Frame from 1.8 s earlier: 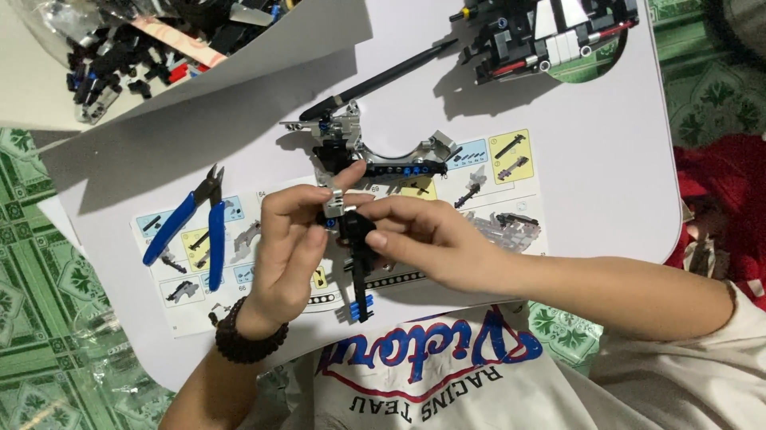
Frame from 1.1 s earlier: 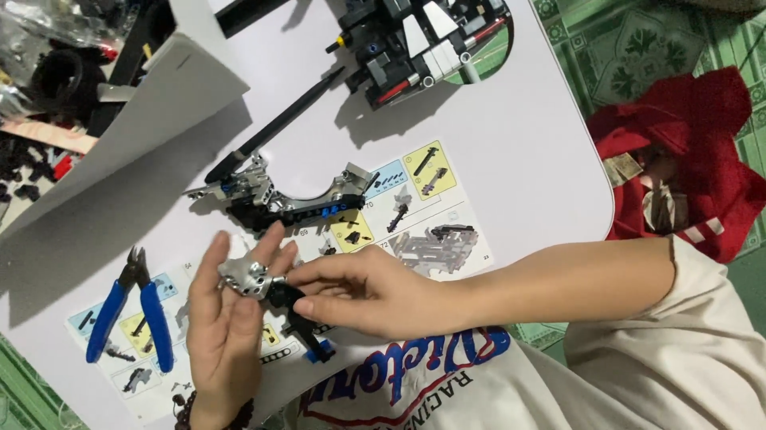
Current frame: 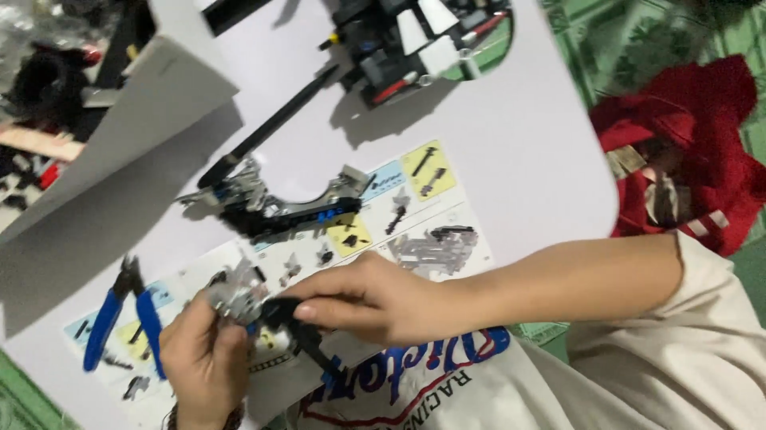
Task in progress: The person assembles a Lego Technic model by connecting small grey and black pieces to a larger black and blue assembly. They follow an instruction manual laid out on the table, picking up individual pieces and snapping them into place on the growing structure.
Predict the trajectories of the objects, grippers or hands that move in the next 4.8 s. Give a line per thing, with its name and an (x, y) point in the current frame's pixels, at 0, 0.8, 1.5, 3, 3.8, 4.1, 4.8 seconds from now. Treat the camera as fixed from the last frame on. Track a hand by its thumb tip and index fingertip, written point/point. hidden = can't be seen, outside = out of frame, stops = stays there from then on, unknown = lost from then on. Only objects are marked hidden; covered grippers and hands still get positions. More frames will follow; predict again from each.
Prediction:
black Lego beam assembly with blue pins: (299, 330) (296, 336) (301, 335) (303, 316) (297, 310) stops
small silver Lego panel piece: (237, 293) (238, 292) (232, 298) (233, 304) (240, 300) (232, 297) (255, 318)
left hand: (235, 321)/(254, 297) (246, 307)/(262, 333) (256, 315)/(265, 336) (273, 300)/(283, 325) (286, 332)/(218, 260) (291, 325)/(273, 285) (294, 325)/(270, 280)
right hand: (306, 312)/(272, 309) (291, 313)/(279, 314) (293, 317)/(280, 313) (313, 325)/(295, 305) (307, 316)/(291, 294) (306, 310)/(292, 296) (303, 305)/(290, 295)

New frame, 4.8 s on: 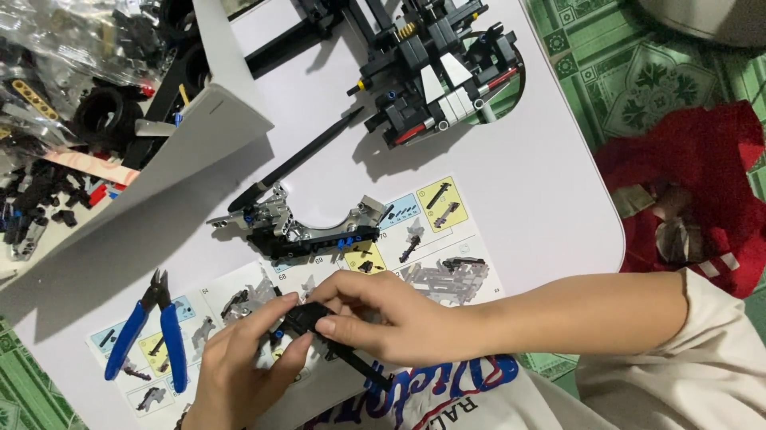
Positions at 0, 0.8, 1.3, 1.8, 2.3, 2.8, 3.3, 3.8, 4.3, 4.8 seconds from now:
black Lego beam assembly with blue pins: (317, 327) (317, 324) (319, 337) (320, 336) (323, 337) (318, 344) (317, 340) (317, 336) (316, 337) (314, 329)
left hand: (308, 343)/(289, 298) (306, 335)/(293, 296) (307, 336)/(299, 297) (308, 336)/(300, 295) (312, 339)/(304, 286) (301, 340)/(294, 291) (306, 346)/(296, 292) (307, 339)/(295, 295) (307, 334)/(302, 292) (303, 330)/(301, 288)
right hand: (322, 325)/(309, 314) (321, 338)/(324, 311) (323, 330)/(347, 336) (326, 328)/(348, 335) (325, 323)/(347, 334) (318, 327)/(331, 338) (322, 335)/(343, 335) (328, 339)/(343, 331) (329, 339)/(336, 333) (327, 337)/(334, 326)

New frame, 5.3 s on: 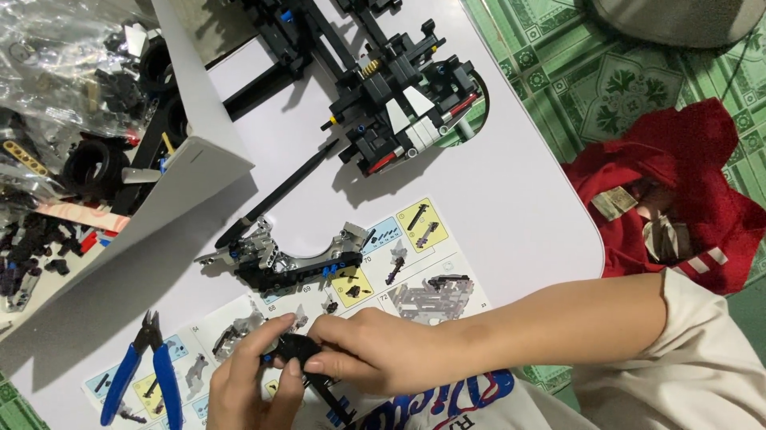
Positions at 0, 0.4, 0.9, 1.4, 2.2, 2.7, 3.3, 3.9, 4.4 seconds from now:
black Lego beam assembly with blue pins: (306, 362) (306, 365) (304, 359) (304, 355) (301, 369) (307, 367) (333, 373) (321, 349) (324, 345)
small silver Lego panel piece: hidden hidden hidden hidden hidden (255, 337) (261, 356) (251, 369) (228, 356)
left hand: (293, 361)/(291, 318) (299, 365)/(293, 317) (291, 364)/(288, 317) (295, 356)/(288, 314) (283, 369)/(279, 317) (258, 365)/(242, 291) (285, 378)/(274, 337) (274, 393)/(270, 353) (242, 363)/(224, 327)
right hand: (316, 365)/(326, 358) (311, 365)/(320, 364) (313, 362)/(325, 357) (315, 357)/(328, 351) (306, 358)/(320, 360) (306, 357)/(324, 357) (314, 344)/(337, 356) (307, 361)/(326, 364) (321, 364)/(330, 370)

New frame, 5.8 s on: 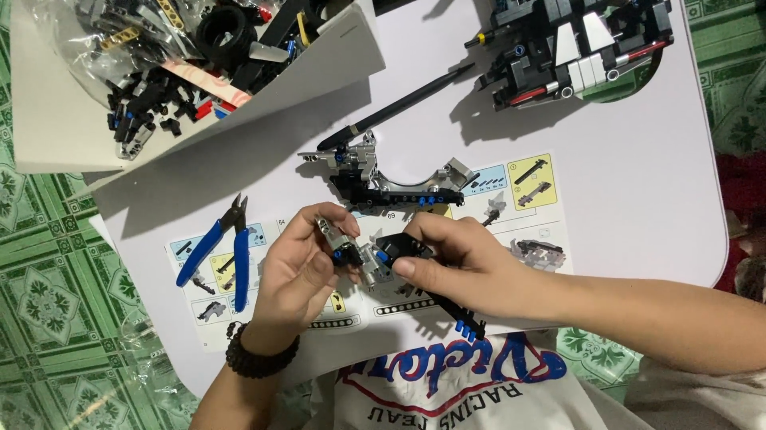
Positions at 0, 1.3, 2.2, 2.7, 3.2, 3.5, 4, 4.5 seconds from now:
black Lego beam assembly with blue pins: (413, 260) (395, 271) (428, 293) (433, 279) (410, 230) (424, 237) stops
small silver Lego panel piece: (341, 245) (345, 282) (365, 295) (346, 286) (358, 294) (365, 317) (325, 309) (362, 280)
small black Lego axle pin: hidden hidden (406, 293) hidden hidden hidden hidden (388, 272)
left hand: (325, 252)/(341, 214) (373, 288)/(377, 263) (391, 315)/(388, 282) (357, 315)/(360, 279) (397, 305)/(383, 277) (396, 334)/(391, 299) (335, 309)/(331, 268) (356, 294)/(355, 269)
right hand: (402, 260)/(409, 265) (400, 286)/(401, 252) (396, 303)/(411, 297) (402, 289)/(397, 284) (402, 287)/(397, 270) (402, 309)/(416, 314) (414, 309)/(450, 328) (397, 288)/(406, 279)

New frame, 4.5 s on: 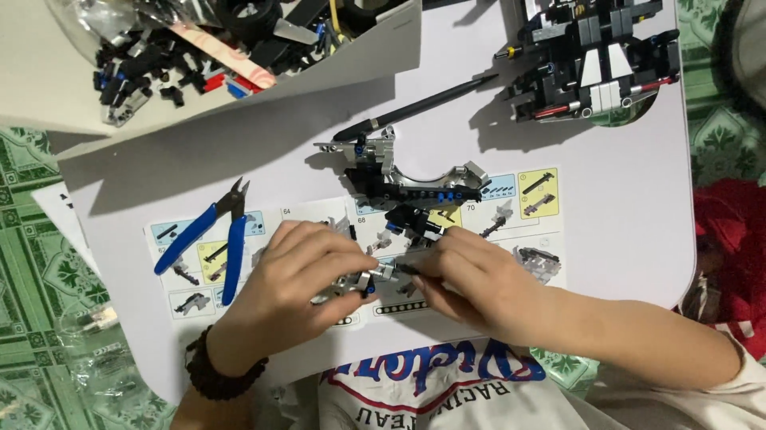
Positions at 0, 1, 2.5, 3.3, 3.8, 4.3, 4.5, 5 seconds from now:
small black Lego axle pin: (407, 270) hidden hidden hidden hidden hidden (368, 291) (353, 272)
left hand: (369, 291)/(372, 265) (404, 345)/(389, 346) unknown
right hand: (415, 287)/(426, 278) (433, 346)/(420, 350) (448, 330)/(434, 340) (456, 339)/(444, 345) (470, 339)/(449, 345) (446, 365)/(451, 358) (411, 390)/(440, 373) (434, 258)/(444, 226)

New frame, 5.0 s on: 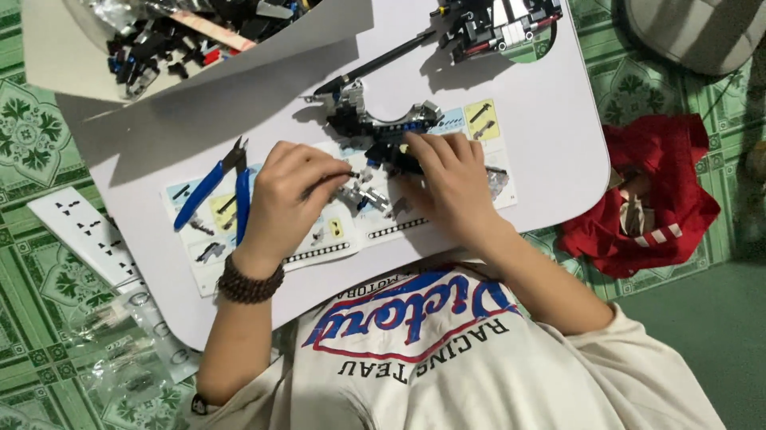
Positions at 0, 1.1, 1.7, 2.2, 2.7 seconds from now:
black Lego beam assembly with blue pins: (401, 159) (399, 181) (445, 172) (472, 212) (452, 206)
small black Lego axle pin: (341, 176) (345, 189) (418, 160) (426, 165) (432, 170)
left hand: (344, 168)/(351, 165) (338, 186)/(343, 181) (410, 165)/(414, 161) (426, 199)/(438, 198) (430, 174)/(429, 170)
right hand: (405, 172)/(406, 136) (379, 195)/(375, 155) (444, 162)/(437, 127) (458, 214)/(442, 191) (458, 204)/(440, 174)

